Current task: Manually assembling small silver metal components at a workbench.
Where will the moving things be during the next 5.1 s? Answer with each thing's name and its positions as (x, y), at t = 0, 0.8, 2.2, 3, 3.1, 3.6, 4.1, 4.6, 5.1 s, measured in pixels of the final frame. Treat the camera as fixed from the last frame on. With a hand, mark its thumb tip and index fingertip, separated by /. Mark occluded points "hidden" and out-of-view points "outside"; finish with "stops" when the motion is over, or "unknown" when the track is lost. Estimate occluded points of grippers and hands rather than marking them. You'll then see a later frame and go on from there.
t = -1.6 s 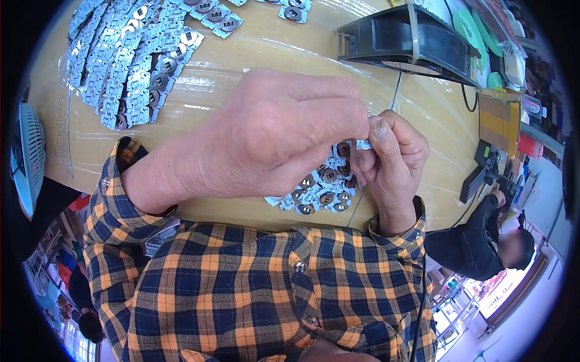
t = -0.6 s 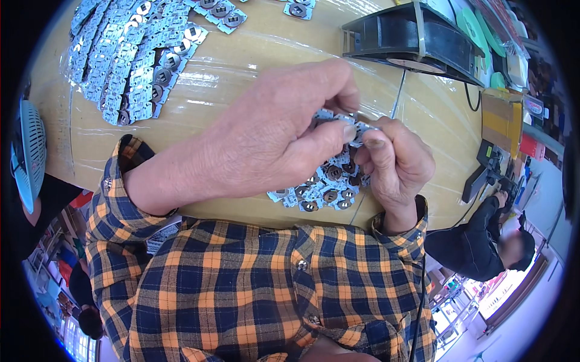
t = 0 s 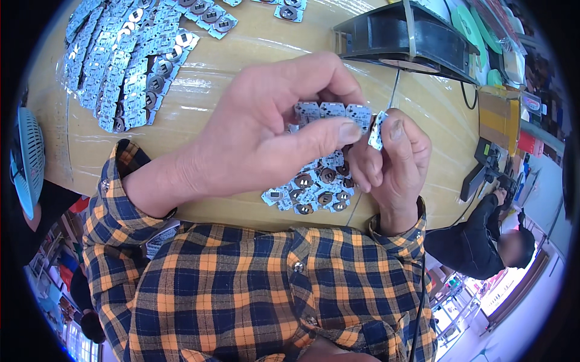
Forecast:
small circuit board strip: (333, 114) hidden (336, 127) (351, 139) (350, 140) (341, 128) (345, 124) (359, 130) hidden
single small circuit board: hidden hidden hidden hidden hidden hidden (380, 128) (372, 136) (371, 136)
left hand: (356, 130)/(357, 111) (337, 125)/(364, 112) (339, 137)/(352, 128) (340, 145)/(355, 128) (337, 147)/(358, 134) (337, 138)/(339, 126) (352, 138)/(362, 118) (334, 126)/(362, 116) (336, 132)/(367, 122)
right hand: (397, 122)/(373, 144) (388, 121)/(373, 146) (390, 128)/(372, 148) (345, 151)/(361, 151) (336, 153)/(357, 153) (353, 141)/(357, 149) (398, 115)/(382, 147) (382, 129)/(370, 153) (385, 126)/(372, 149)

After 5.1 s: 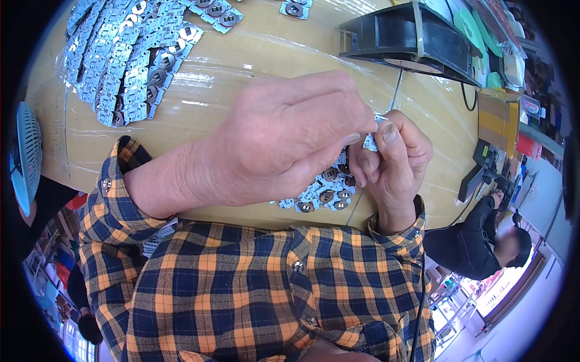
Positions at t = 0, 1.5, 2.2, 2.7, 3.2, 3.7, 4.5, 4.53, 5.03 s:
small circuit board strip: hidden (362, 125) (361, 142) (358, 138) (363, 130) (362, 131) (355, 127) (355, 127) (367, 144)
single small circuit board: hidden hidden hidden hidden (379, 135) (372, 140) (365, 142) (363, 141) hidden
left hand: (339, 130)/(372, 120) (341, 127)/(369, 120) (344, 137)/(369, 129) (338, 143)/(348, 134) (353, 135)/(373, 118) (336, 127)/(367, 115) (334, 124)/(369, 119) (334, 121)/(367, 114) (354, 143)/(364, 129)
right hand: (388, 125)/(373, 148) (385, 142)/(376, 152) (369, 146)/(370, 154) (356, 143)/(366, 141) (400, 122)/(381, 147) (385, 138)/(371, 149) (383, 122)/(369, 148) (382, 123)/(368, 148) (383, 142)/(369, 156)

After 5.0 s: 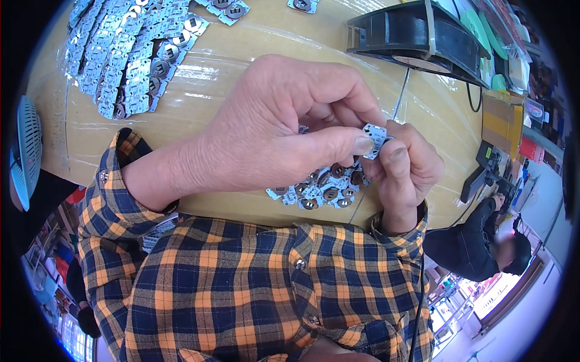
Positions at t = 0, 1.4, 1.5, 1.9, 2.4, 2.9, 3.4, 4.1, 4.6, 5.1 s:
circuit board strip with coin cell holders: (303, 5) (303, 5) (303, 5) outside (288, 59) (298, 36) (285, 19) (347, 105) (355, 119) (361, 123)
left hand: (360, 140)/(370, 125) (350, 157)/(364, 140) (339, 160)/(351, 139) (313, 50)/(316, 24) (288, 28)/(269, 17) (297, 57)/(279, 26) (287, 40)/(294, 6) (324, 98)/(338, 76) (325, 117)/(306, 119) (325, 120)/(314, 108)
right hand: (389, 139)/(374, 153) (397, 128)/(379, 157) (402, 120)/(385, 147) (409, 115)/(391, 140) (401, 114)/(386, 140) (395, 115)/(377, 135) (396, 113)/(378, 136) (383, 129)/(365, 135) (402, 111)/(378, 135) (412, 121)/(387, 141)

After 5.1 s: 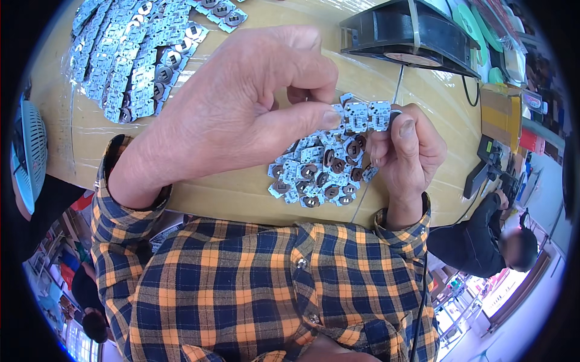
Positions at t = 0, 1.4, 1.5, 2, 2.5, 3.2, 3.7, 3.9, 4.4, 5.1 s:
circuit board strip with coin cell holders: (353, 118) (340, 114) (360, 121) hidden hidden (328, 130) (333, 127) (329, 119) (362, 127) (356, 111)
single small circuit board: hidden hidden hidden hidden hidden hidden (386, 140) (387, 134) (377, 137) (378, 129)
left hand: (320, 117)/(308, 107) (341, 122)/(354, 109) (335, 122)/(359, 106) (318, 117)/(352, 99) (327, 121)/(353, 106) (335, 135)/(341, 126) (354, 135)/(364, 120) (350, 131)/(365, 115) (338, 126)/(370, 115) (337, 113)/(366, 98)
right hand: (406, 114)/(384, 137) (399, 112)/(383, 141) (396, 113)/(382, 140) (385, 117)/(373, 138) (390, 114)/(378, 141) (370, 137)/(366, 145) (403, 112)/(390, 156) (405, 115)/(387, 150) (395, 123)/(382, 152) (397, 108)/(381, 145)

